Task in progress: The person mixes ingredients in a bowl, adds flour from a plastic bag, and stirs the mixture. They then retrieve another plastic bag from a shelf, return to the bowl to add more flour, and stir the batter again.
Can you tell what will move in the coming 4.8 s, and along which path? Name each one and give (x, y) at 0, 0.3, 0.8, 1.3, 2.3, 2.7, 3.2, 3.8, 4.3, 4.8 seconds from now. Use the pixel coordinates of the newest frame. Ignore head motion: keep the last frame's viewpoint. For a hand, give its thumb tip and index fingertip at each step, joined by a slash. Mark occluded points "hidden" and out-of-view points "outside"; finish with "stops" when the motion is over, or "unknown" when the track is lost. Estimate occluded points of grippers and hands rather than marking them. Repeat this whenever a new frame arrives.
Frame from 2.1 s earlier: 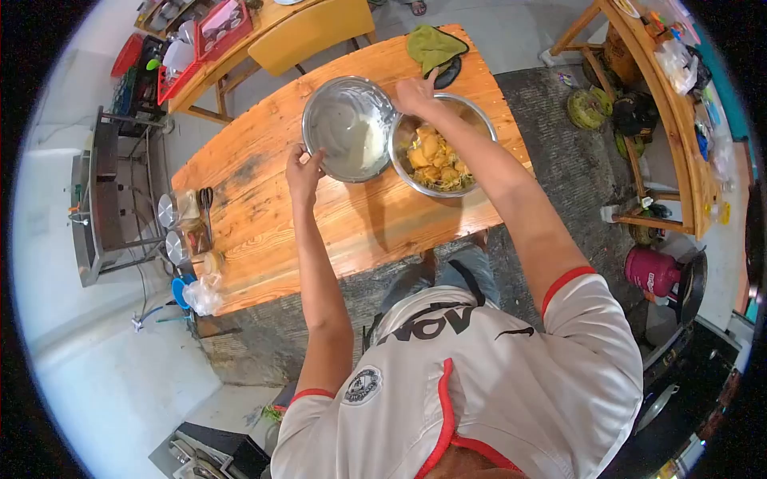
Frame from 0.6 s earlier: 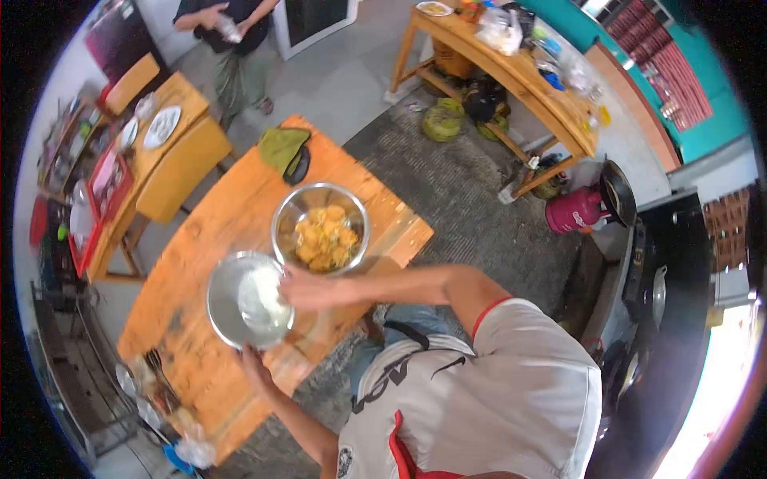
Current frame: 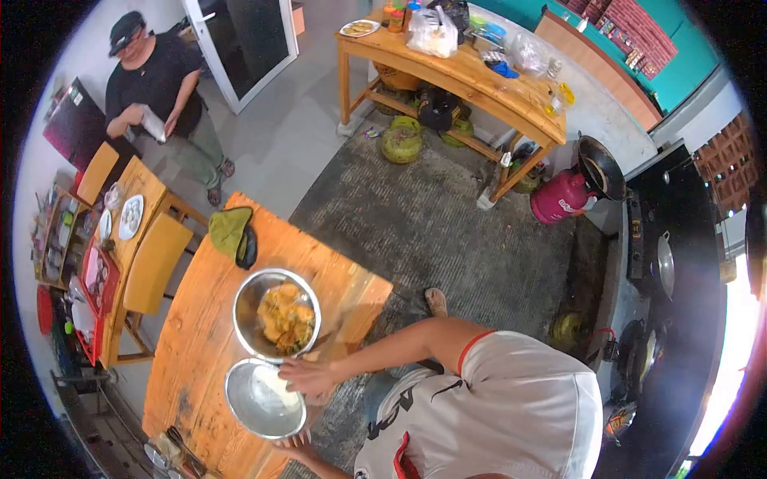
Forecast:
small clear bag of flour: hidden hidden hidden hidden hidden hidden (446, 0) (433, 56) (482, 195) (516, 356)
left hand: (270, 443)/(277, 436) (354, 403)/(356, 406) (410, 281)/(402, 283) (425, 38)/(425, 33) (418, 14)/(415, 11) (422, 18)/(422, 14) (422, 21)/(417, 13) (447, 54)/(440, 55) (488, 190)/(486, 193) (524, 365)/(526, 371)
right hand: (306, 394)/(295, 389) (397, 298)/(383, 292) (495, 134)/(492, 135) (505, 73)/(509, 70) (427, 30)/(427, 26) (424, 29)/(424, 27) outside (450, 59)/(445, 58) (489, 184)/(478, 188) (430, 351)/(423, 349)

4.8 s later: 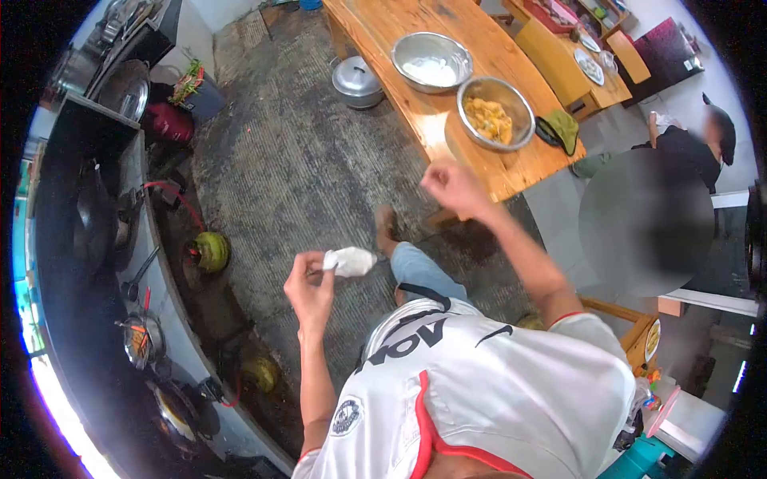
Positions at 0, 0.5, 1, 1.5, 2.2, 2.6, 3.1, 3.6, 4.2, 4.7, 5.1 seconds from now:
metal spoon: hidden (438, 67) (431, 65) (415, 54) (414, 64) (421, 68) (414, 40) (414, 40) hidden hidden hidden
small clear bag of flour: (349, 261) (291, 126) (310, 54) (345, 20) outside outside outside (347, 1) (380, 42) (389, 44) (390, 43)
left hand: (330, 263)/(323, 259) (272, 143)/(268, 141) (294, 58)/(290, 56) (334, 24)/(332, 20) outside outside outside (342, 4)/outside (356, 40)/(376, 57) (375, 30)/(386, 51) (385, 25)/(394, 43)
right hand: (428, 183)/(432, 180) (442, 55)/(444, 55) (454, 53)/(454, 54) (417, 69)/(421, 67) (417, 72)/(427, 72) (418, 74)/(430, 79) (417, 48)/(435, 59) (347, 7)/(353, 6) (418, 31)/(429, 36) (420, 37)/(430, 43) (425, 37)/(434, 43)

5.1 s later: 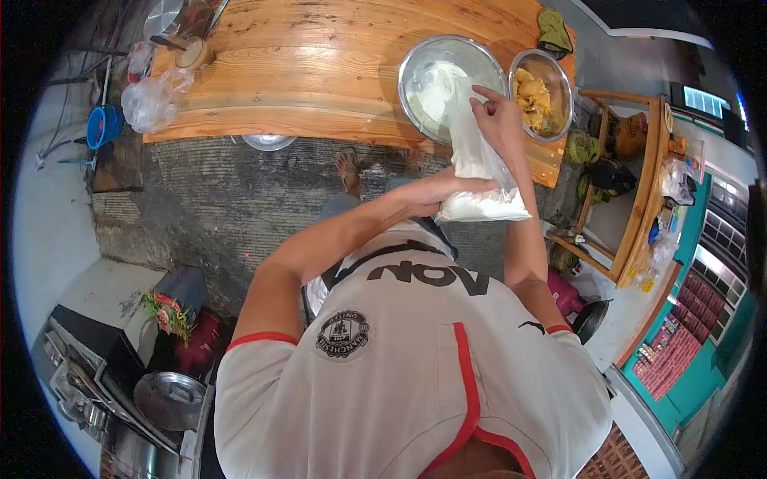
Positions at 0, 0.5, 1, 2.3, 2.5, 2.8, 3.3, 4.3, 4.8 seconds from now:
small clear bag of flour: (479, 171) (480, 174) (470, 173) (474, 170) (475, 170) (477, 176) (471, 179) (490, 247) (518, 366)
left hand: (493, 182)/(499, 179) (489, 164)/(498, 180) (475, 172)/(474, 167) (478, 165)/(471, 158) (479, 169)/(472, 161) (485, 176)/(483, 168) (473, 185)/(473, 181) (465, 272)/(472, 234) (497, 364)/(512, 347)
right hand: (474, 102)/(477, 92) (479, 102)/(484, 88) (477, 105)/(488, 86) (463, 104)/(473, 90) (472, 101)/(482, 86) (476, 106)/(482, 85) (468, 109)/(483, 83) (508, 266)/(514, 249) (532, 382)/(530, 381)

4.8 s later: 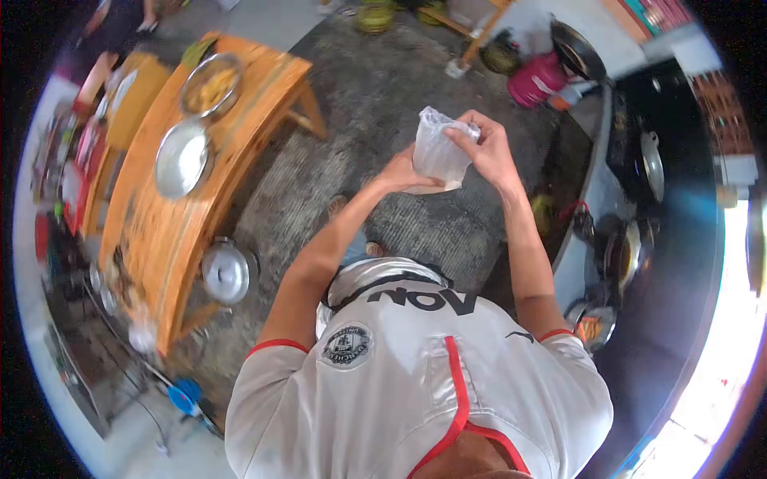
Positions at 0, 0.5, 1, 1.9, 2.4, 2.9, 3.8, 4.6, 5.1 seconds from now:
small clear bag of flour: (441, 150) (473, 115) (475, 55) outside outside outside outside outside outside
left hand: (442, 182)/(438, 151) (475, 110)/(473, 116) (466, 35)/(470, 32) outside outside outside outside stops
right hand: (449, 133)/(455, 135) (484, 80)/(486, 88) (501, 36)/(489, 46) outside outside outside outside outside outside

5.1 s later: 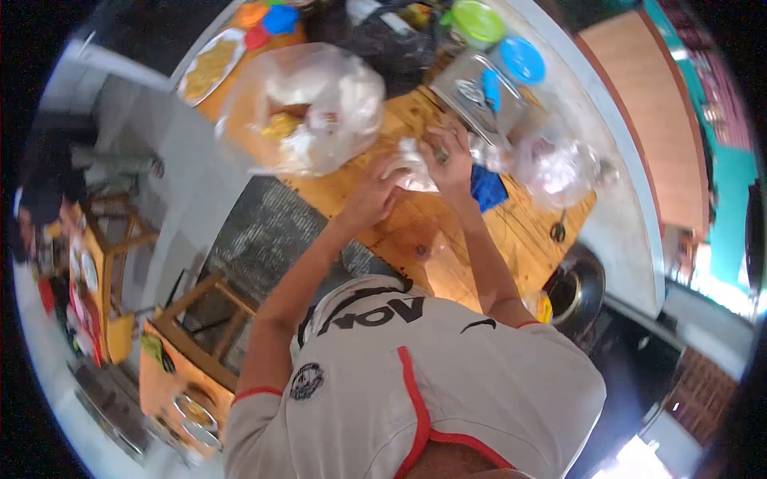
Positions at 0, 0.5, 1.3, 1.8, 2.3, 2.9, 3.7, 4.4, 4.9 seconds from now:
small clear bag of flour: (413, 168) (429, 171) hidden hidden hidden hidden hidden hidden hidden
left hand: (393, 191)/(406, 174) (257, 265)/(250, 246) (175, 253)/(170, 249) (107, 249)/(109, 256) (76, 256)/(79, 263) (121, 211)/(122, 213) (109, 161)/(111, 162) (85, 141)/(84, 146) (67, 168)/(69, 176)
right hand: (431, 145)/(434, 136) (475, 191)/(487, 184) (225, 193)/(231, 193) (214, 154)/(218, 155) (157, 153)/(161, 153) (161, 107)/(167, 107) (108, 87)/(106, 87) (83, 86)/(83, 87) (66, 129)/(68, 128)

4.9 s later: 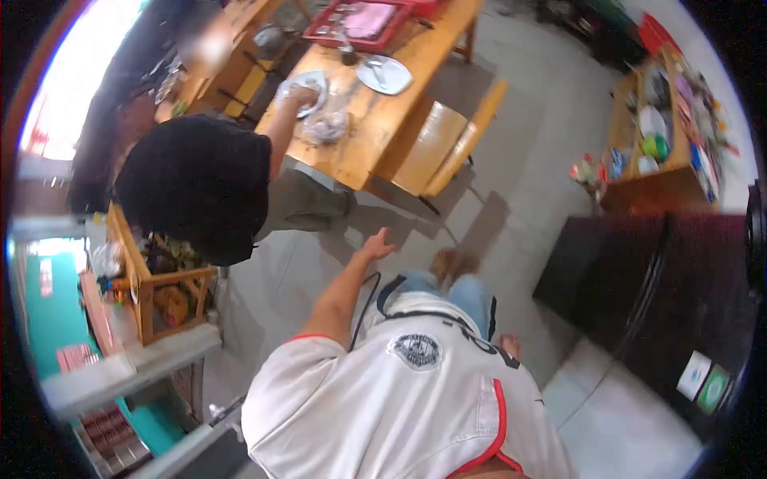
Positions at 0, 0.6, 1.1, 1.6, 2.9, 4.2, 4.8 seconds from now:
left hand: (392, 247)/(386, 228) (337, 134)/(322, 122) (385, 190)/(383, 186) (572, 61)/(568, 50) (597, 88)/(589, 90) (620, 144)/(619, 148) (587, 290)/(586, 291)
right hand: (507, 334)/(504, 333) (541, 187)/(543, 182) (534, 285)/(535, 291) (616, 147)/(618, 145) (691, 165)/(689, 168) (556, 198)/(548, 197) (446, 274)/(446, 268)

